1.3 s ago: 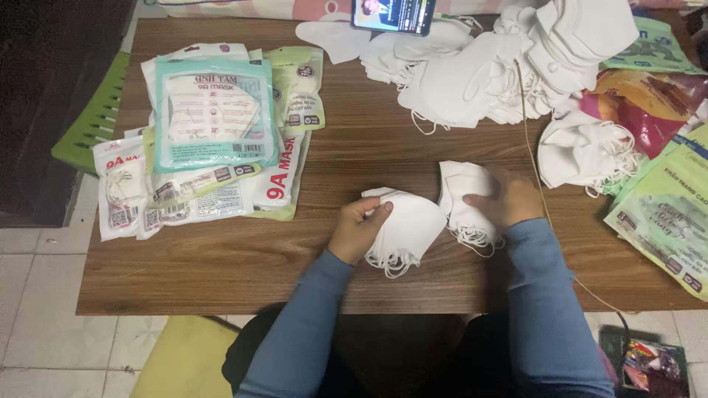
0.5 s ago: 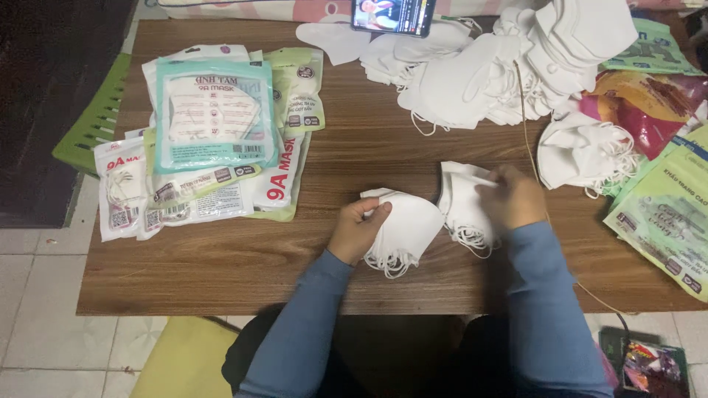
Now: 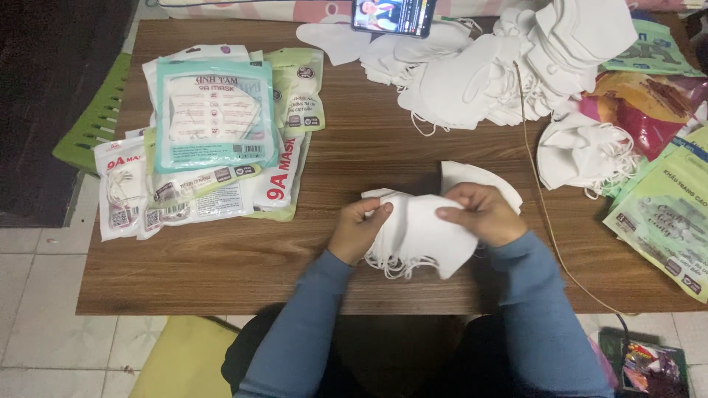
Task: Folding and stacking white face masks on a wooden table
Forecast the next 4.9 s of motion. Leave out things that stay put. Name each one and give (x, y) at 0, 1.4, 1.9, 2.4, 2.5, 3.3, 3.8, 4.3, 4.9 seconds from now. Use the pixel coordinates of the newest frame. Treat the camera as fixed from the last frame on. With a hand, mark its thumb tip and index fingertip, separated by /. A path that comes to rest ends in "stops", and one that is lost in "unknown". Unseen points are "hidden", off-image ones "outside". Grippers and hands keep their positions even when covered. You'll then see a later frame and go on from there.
bunch of folded white masks: (389, 227) (403, 225) (402, 225) (400, 224) (399, 225) (398, 231) (407, 234) (400, 231) (396, 225)
left hand: (389, 201)/(392, 200) (386, 204)/(387, 203) (388, 204)/(387, 203) (385, 205)/(384, 204) (385, 204)/(385, 203) (394, 202)/(397, 205) (395, 210)/(393, 206) (390, 207)/(390, 206) (380, 201)/(377, 195)
right hand: (437, 215)/(439, 206) (469, 199)/(484, 176) (470, 200)/(483, 190) (483, 193)/(488, 188) (485, 186)/(492, 175) (417, 218)/(423, 206) (428, 199)/(434, 190) (463, 198)/(483, 170) (474, 191)/(481, 181)

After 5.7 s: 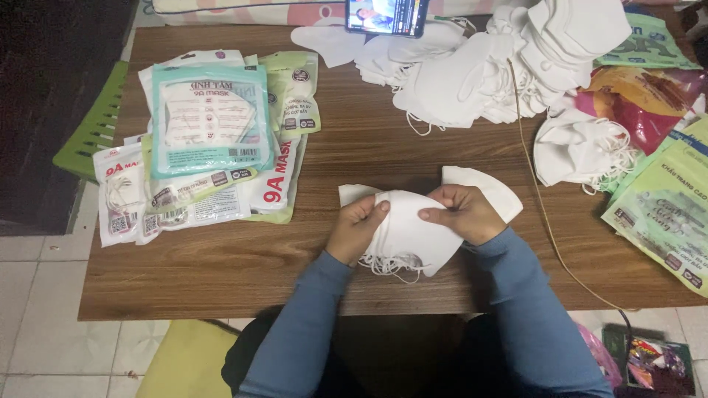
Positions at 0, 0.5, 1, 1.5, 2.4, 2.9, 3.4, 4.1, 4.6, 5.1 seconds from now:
bunch of folded white masks: (405, 229) (410, 232) (406, 222) (401, 223) (387, 221) (382, 222) (383, 229) (385, 225) (404, 230) (399, 218)
left hand: (388, 203)/(395, 200) (402, 212)/(403, 202) (394, 210)/(385, 177) (391, 212)/(393, 198) (379, 199)/(380, 194) (379, 203)/(378, 197) (387, 208)/(384, 204) (381, 204)/(374, 203) (400, 206)/(382, 204) (391, 188)/(393, 194)
right hand: (418, 217)/(421, 207) (413, 216)/(418, 207) (411, 219)/(415, 197) (463, 189)/(479, 166) (468, 202)/(477, 180) (474, 189)/(477, 178) (402, 199)/(399, 193) (469, 205)/(481, 181) (471, 201)/(482, 181) (483, 175)/(490, 167)

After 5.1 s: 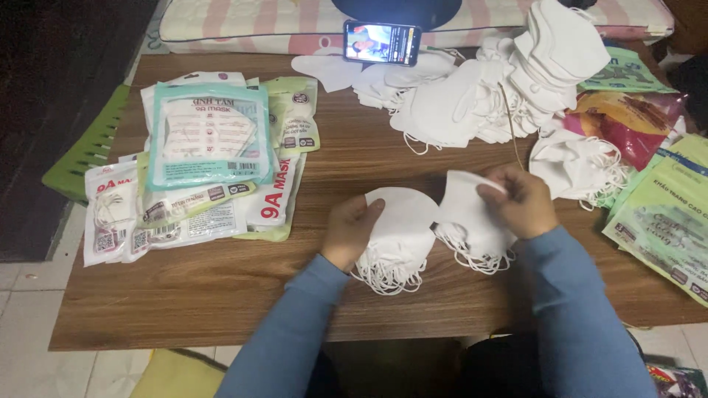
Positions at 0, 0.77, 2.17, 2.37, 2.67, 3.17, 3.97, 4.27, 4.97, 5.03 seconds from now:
bunch of folded white masks: (398, 230) (397, 237) (345, 192) (355, 199) (369, 210) (376, 216) (376, 215) (376, 215) (380, 216) (380, 220)
stack of white masks with tangled loops: hidden hidden (412, 223) (433, 217) (439, 221) stops
left hand: (390, 199)/(392, 206) (396, 210)/(406, 222) (312, 184)/(322, 182) (328, 180)/(338, 177) (350, 187)/(359, 187) (360, 195)/(367, 194) (361, 197)/(366, 194) (363, 196)/(369, 193) (369, 203)/(372, 200) (376, 203)/(380, 200)
right hand: (479, 189)/(486, 181) (438, 217)/(439, 210) (422, 236)/(416, 224) (443, 228)/(438, 218) (442, 216)/(453, 188) (439, 220)/(454, 184) (448, 212)/(459, 195) (446, 199)/(458, 188) (441, 201)/(439, 194) (431, 206)/(427, 201)

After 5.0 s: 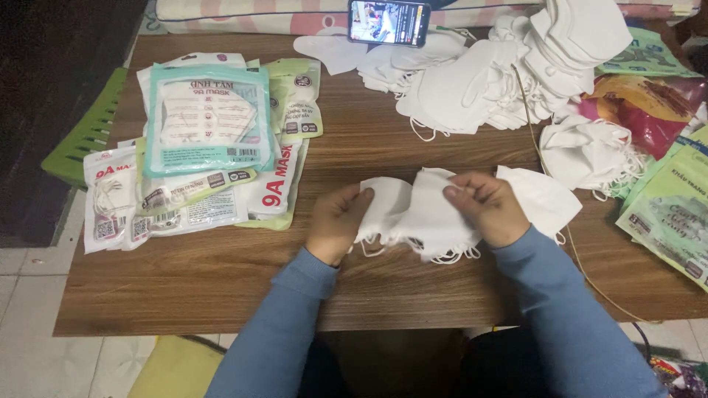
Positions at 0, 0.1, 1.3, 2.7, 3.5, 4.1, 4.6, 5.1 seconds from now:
bunch of folded white masks: (383, 207) (383, 212) (373, 201) (384, 217) (410, 231) (409, 225) (372, 202) (376, 210)
left hand: (372, 194)/(374, 190) (379, 194)/(383, 190) (355, 188)/(364, 182) (380, 196)/(388, 192) (397, 209)/(404, 209) (397, 215)/(385, 168) (358, 195)/(370, 182) (371, 203)/(376, 193)
right hand: (446, 192)/(444, 185) (436, 197)/(432, 192) (446, 209)/(459, 185) (429, 209)/(427, 203) (418, 211)/(418, 206) (406, 224)/(410, 195) (442, 207)/(456, 179) (441, 216)/(453, 190)

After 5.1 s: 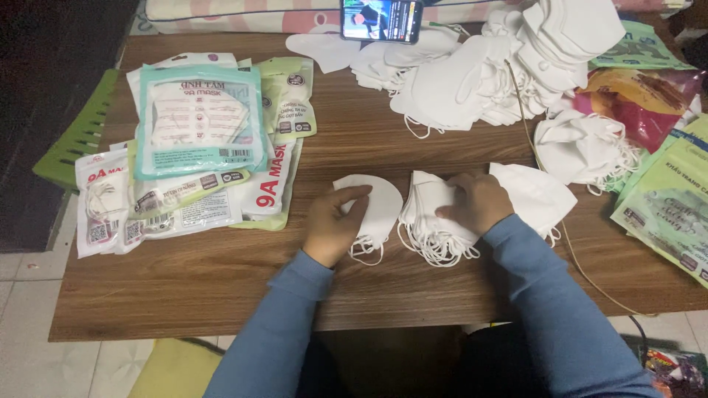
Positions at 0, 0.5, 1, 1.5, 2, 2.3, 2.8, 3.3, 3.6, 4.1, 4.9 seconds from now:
bunch of folded white masks: (372, 207) (373, 211) (374, 212) (371, 210) (391, 219) (379, 213) (378, 211) (370, 206) (374, 213) (392, 223) (366, 202)
left hand: (366, 199)/(372, 189) (371, 200)/(376, 193) (372, 202)/(377, 195) (370, 200)/(374, 194) (404, 213)/(398, 204) (374, 201)/(375, 201) (370, 197)/(373, 200) (363, 196)/(365, 198) (379, 200)/(383, 203) (389, 204)/(399, 211) (357, 192)/(354, 190)
right hand: (438, 211)/(449, 185) (440, 211)/(451, 185) (440, 212)/(448, 188) (454, 185)/(460, 177) (412, 223)/(413, 213) (431, 193)/(436, 187) (438, 213)/(447, 179) (448, 185)/(453, 175) (426, 204)/(427, 192) (418, 211)/(419, 203) (447, 203)/(446, 183)

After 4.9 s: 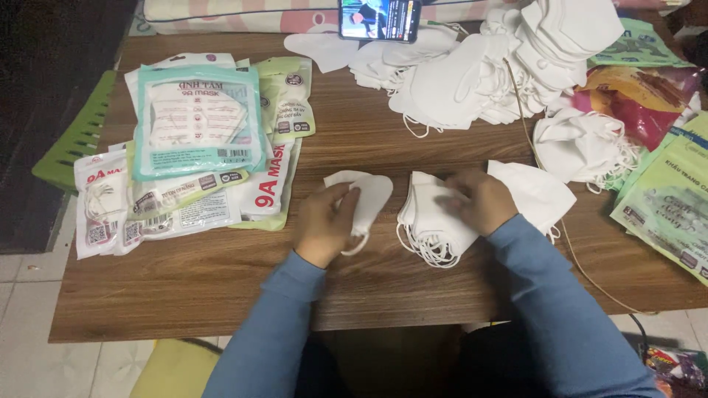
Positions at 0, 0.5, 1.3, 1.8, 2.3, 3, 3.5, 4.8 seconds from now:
bunch of folded white masks: (364, 201) (372, 207) (367, 205) (379, 223) (393, 229) (365, 203) (368, 204) (383, 230)
left hand: (355, 191)/(352, 189) (361, 196)/(364, 196) (360, 196)/(363, 195) (380, 206)/(385, 208) (386, 214)/(390, 210) (350, 192)/(353, 193) (356, 197)/(359, 196) (388, 217)/(389, 215)
right hand: (446, 202)/(445, 182) (443, 207)/(447, 187) (436, 197)/(440, 182) (411, 224)/(411, 211) (404, 226)/(405, 214) (442, 211)/(445, 188) (441, 203)/(442, 180) (403, 219)/(403, 209)

